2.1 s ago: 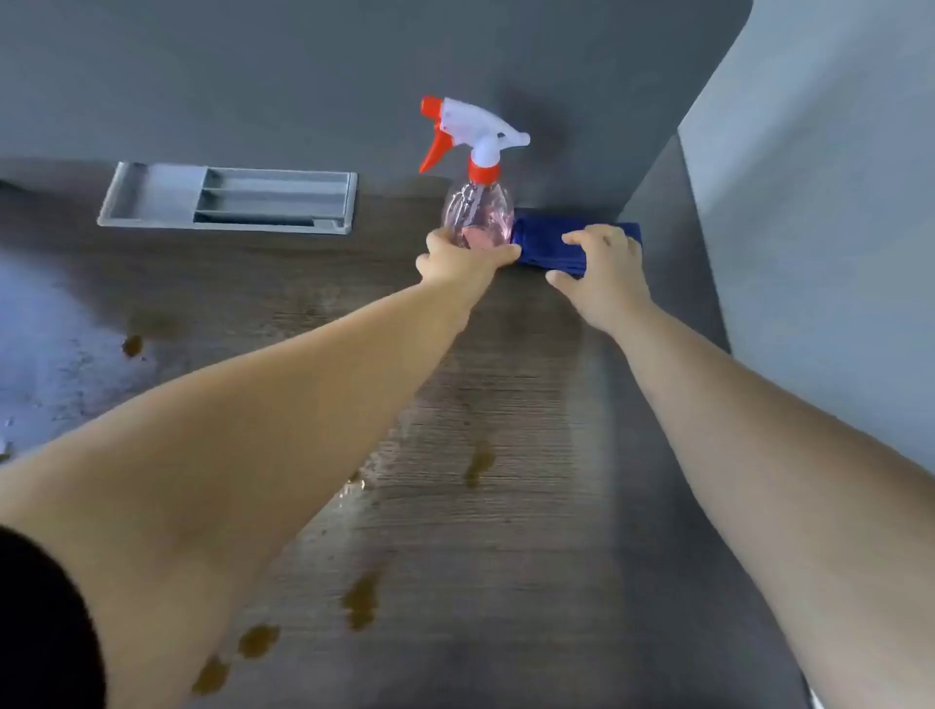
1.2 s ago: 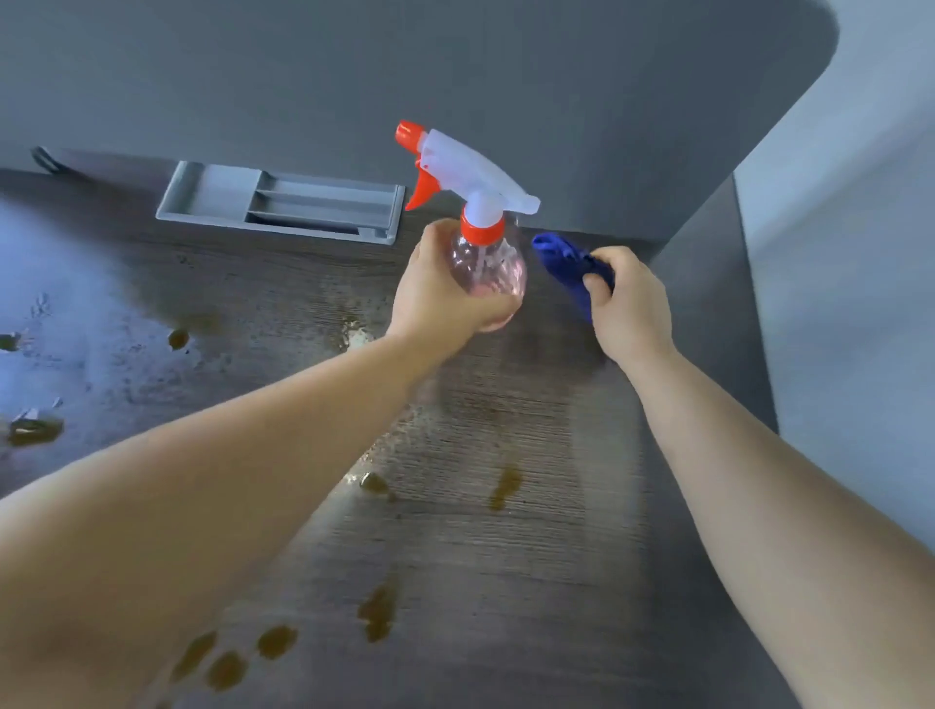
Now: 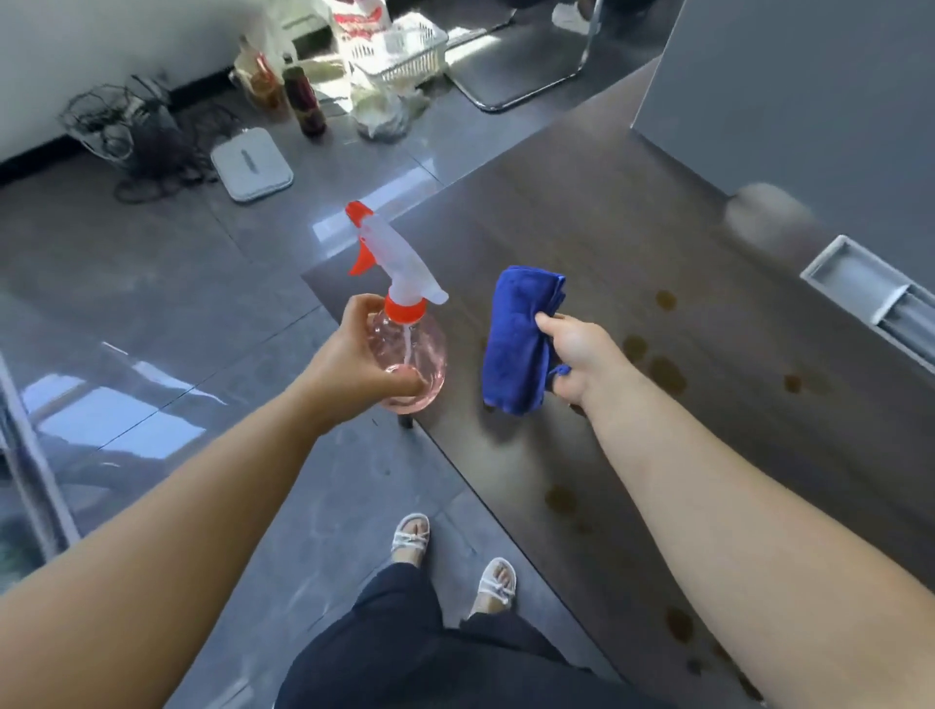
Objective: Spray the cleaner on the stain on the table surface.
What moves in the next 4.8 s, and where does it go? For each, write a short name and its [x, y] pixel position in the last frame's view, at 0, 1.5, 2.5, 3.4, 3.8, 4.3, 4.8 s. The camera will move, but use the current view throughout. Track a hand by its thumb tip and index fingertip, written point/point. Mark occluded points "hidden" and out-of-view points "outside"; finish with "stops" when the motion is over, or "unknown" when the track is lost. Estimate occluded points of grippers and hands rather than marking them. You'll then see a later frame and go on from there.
pink spray bottle with white and orange nozzle: [406, 330] [393, 279] [451, 344] [455, 311] [444, 339] [449, 300] [434, 336]
blue folded cloth: [522, 339] [420, 279] stops
left hand: [425, 383]/[399, 307] [416, 342]/[431, 285] [374, 347]/[388, 292] stops
right hand: [532, 319]/[520, 319] [379, 216]/[387, 185] [419, 305]/[405, 301] [434, 268]/[435, 265] [416, 298]/[417, 301] [437, 255]/[429, 247] [405, 297]/[403, 296]

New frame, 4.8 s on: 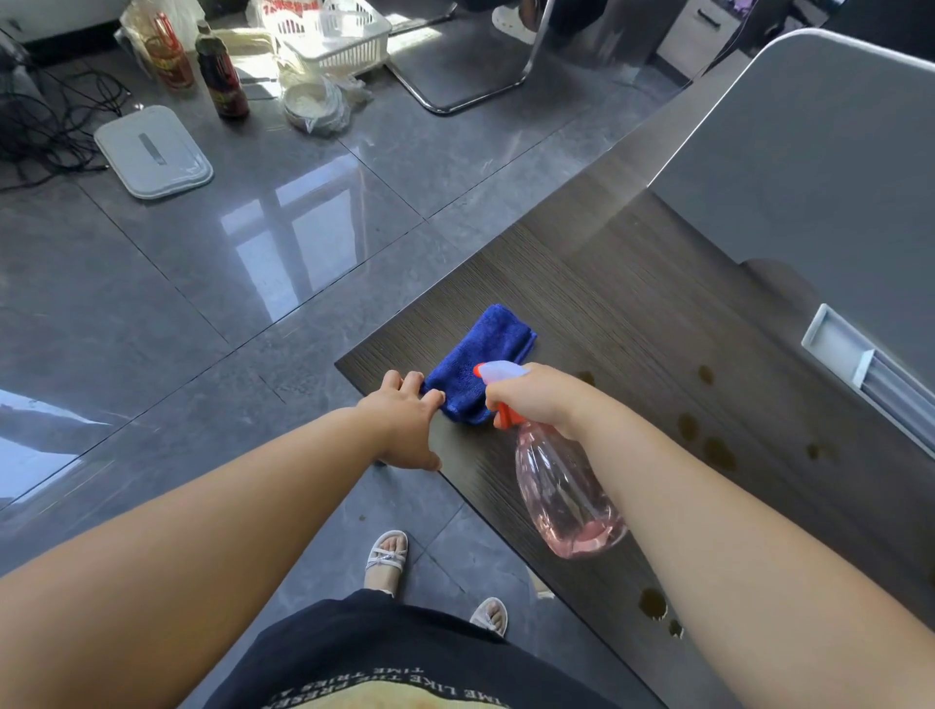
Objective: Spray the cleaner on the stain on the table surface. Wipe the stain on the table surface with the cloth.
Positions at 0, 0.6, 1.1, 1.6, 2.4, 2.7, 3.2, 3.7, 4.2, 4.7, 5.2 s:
pink spray bottle with white and orange nozzle: [554, 465] [570, 455] [571, 441] [633, 374] [601, 238] [587, 228] [578, 227] stops
blue folded cloth: [478, 360] [478, 360] [478, 360] [478, 360] [478, 360] [478, 360] [478, 360] [530, 351] [667, 463] [534, 459] [564, 469]
left hand: [447, 460]/[442, 387] [444, 451]/[443, 388] [451, 390]/[432, 341] [511, 312]/[481, 300] [505, 306]/[489, 297] [506, 309]/[489, 294] [494, 301]/[487, 296] [512, 339]/[520, 328] [561, 396]/[553, 390] [509, 434]/[500, 400] [501, 428]/[498, 400]
right hand: [490, 402]/[478, 395] [526, 384]/[520, 379] [525, 368]/[519, 366] [644, 282]/[632, 269] [571, 230]/[604, 205] [557, 260]/[604, 225] [507, 331]/[530, 317] [533, 348]/[529, 333] [671, 437]/[678, 430] [508, 467]/[534, 421] [522, 460]/[557, 428]

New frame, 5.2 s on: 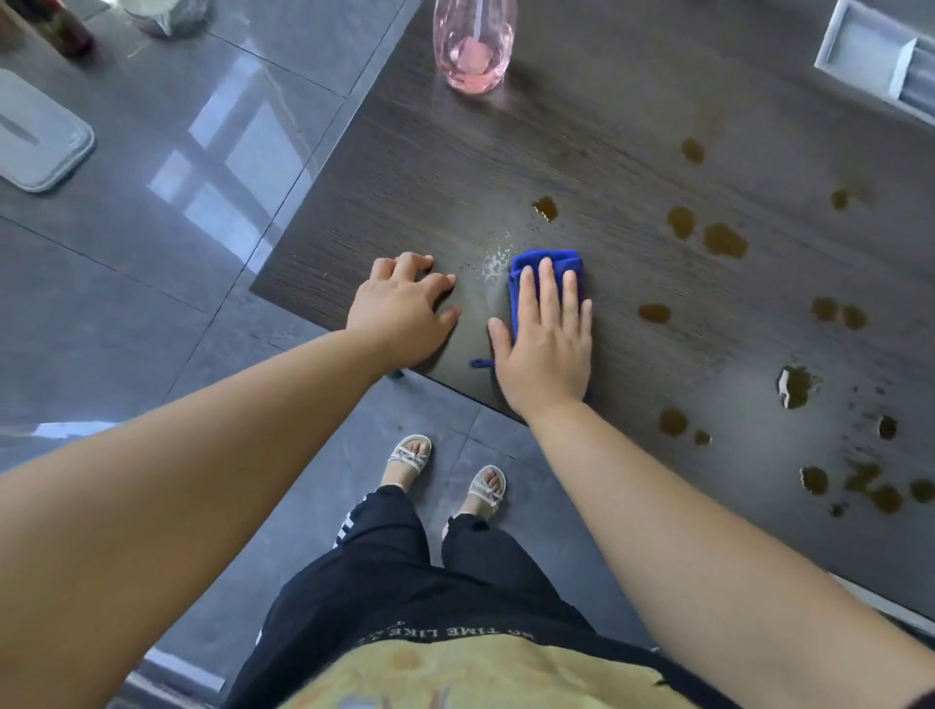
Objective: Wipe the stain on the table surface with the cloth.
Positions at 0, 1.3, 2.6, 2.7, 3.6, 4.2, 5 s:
blue folded cloth: [546, 319] [544, 299] [555, 243] [572, 260] [531, 178] [556, 270] [544, 226]
left hand: [457, 298]/[449, 269] [417, 338]/[420, 214] [458, 300]/[468, 183] [457, 300]/[467, 184] [456, 299]/[463, 186] [457, 298]/[463, 182] [432, 234]/[450, 179]
right hand: [496, 325]/[526, 277] [511, 312]/[516, 268] [523, 258]/[531, 216] [545, 272]/[547, 234] [495, 184]/[500, 145] [516, 287]/[511, 248] [501, 219]/[523, 174]

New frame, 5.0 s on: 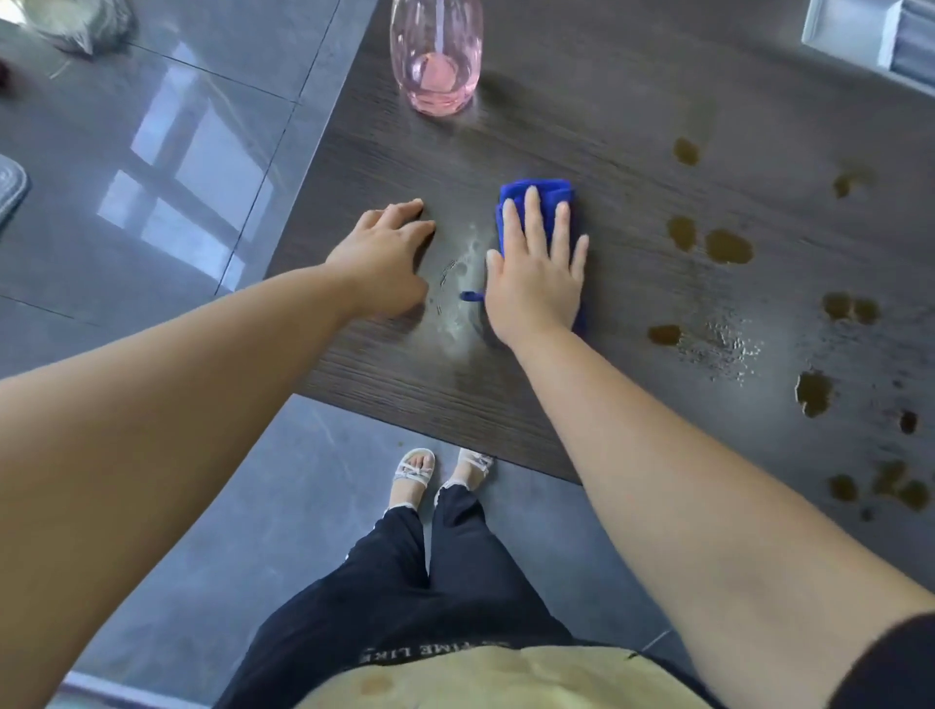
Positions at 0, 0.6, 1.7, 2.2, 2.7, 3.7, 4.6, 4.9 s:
blue folded cloth: [538, 251] [506, 339] [660, 467] [713, 461] [713, 428] [714, 377] [646, 416] [635, 340]
left hand: [419, 279]/[430, 213] [458, 308]/[470, 264] [557, 380]/[553, 336] [576, 446]/[564, 341] [574, 446]/[561, 345] [576, 448]/[562, 339] [574, 322]/[580, 269] [552, 330]/[586, 263]
right hand: [491, 252]/[509, 199] [463, 348]/[471, 301] [624, 484]/[626, 432] [669, 466]/[674, 418] [676, 428]/[675, 384] [672, 372]/[675, 328] [614, 436]/[595, 390] [587, 331]/[609, 291]

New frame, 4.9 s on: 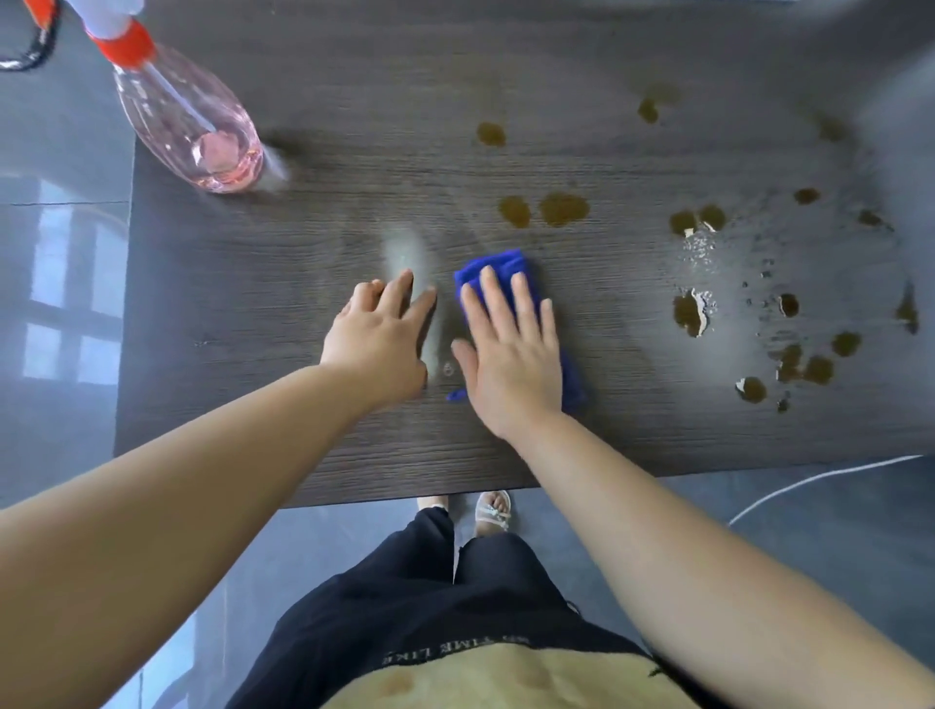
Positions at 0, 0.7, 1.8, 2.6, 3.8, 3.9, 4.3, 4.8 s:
blue folded cloth: [510, 329] [546, 376] [576, 223] [542, 297] [552, 157] [525, 178] [518, 138] [508, 121]
left hand: [424, 352]/[432, 276] [426, 327]/[428, 283] [453, 348]/[425, 212] [453, 348]/[416, 205] [427, 298]/[356, 181] stops
right hand: [459, 340]/[471, 292] [513, 408]/[490, 363] [535, 216]/[546, 172] [516, 329]/[490, 292] [508, 148]/[520, 106] [480, 181]/[483, 138] [472, 138]/[478, 94] [464, 125]/[461, 84]

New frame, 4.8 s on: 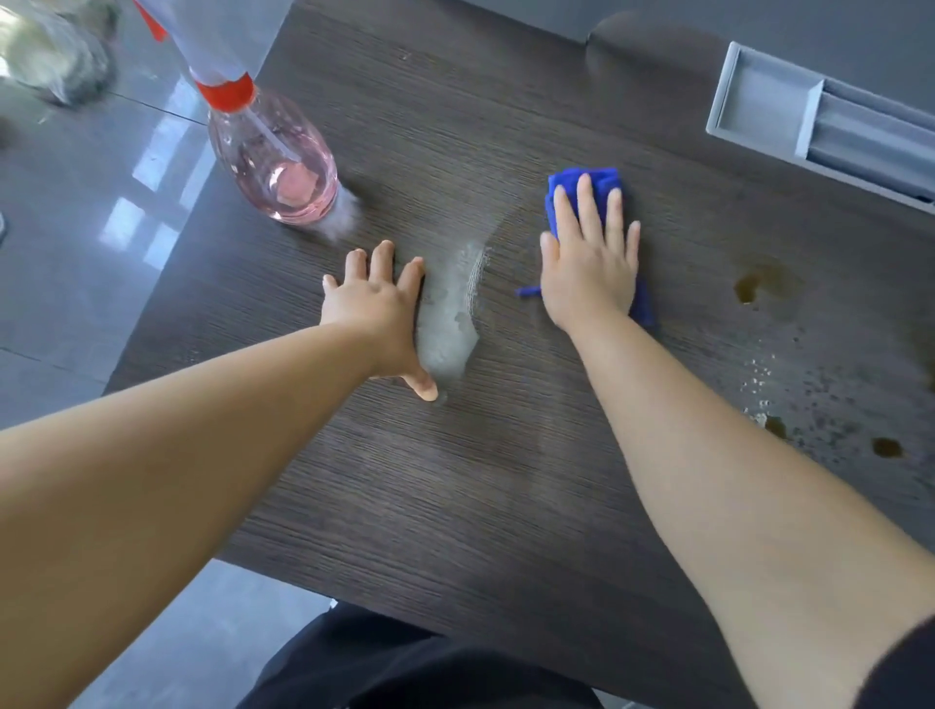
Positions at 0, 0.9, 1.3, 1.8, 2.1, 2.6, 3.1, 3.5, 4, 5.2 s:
blue folded cloth: [593, 246] [556, 336] [513, 338] [455, 335] [517, 311] [539, 408] [551, 481] [526, 560] [597, 601] [679, 536]
left hand: [436, 402]/[416, 253] [435, 398]/[408, 249] [415, 371]/[378, 247] [375, 426]/[330, 298] [375, 426]/[330, 301] [375, 423]/[331, 299] [401, 471]/[415, 407] [442, 506]/[453, 454] [528, 538]/[525, 471] [515, 618]/[524, 469]
right hand: [547, 234]/[561, 191] [518, 360]/[501, 317] [466, 360]/[458, 310] [404, 350]/[407, 296] [465, 311]/[471, 265] [489, 400]/[500, 353] [506, 486]/[511, 431] [470, 576]/[468, 517] [547, 617]/[540, 557] [623, 495]/[671, 461]

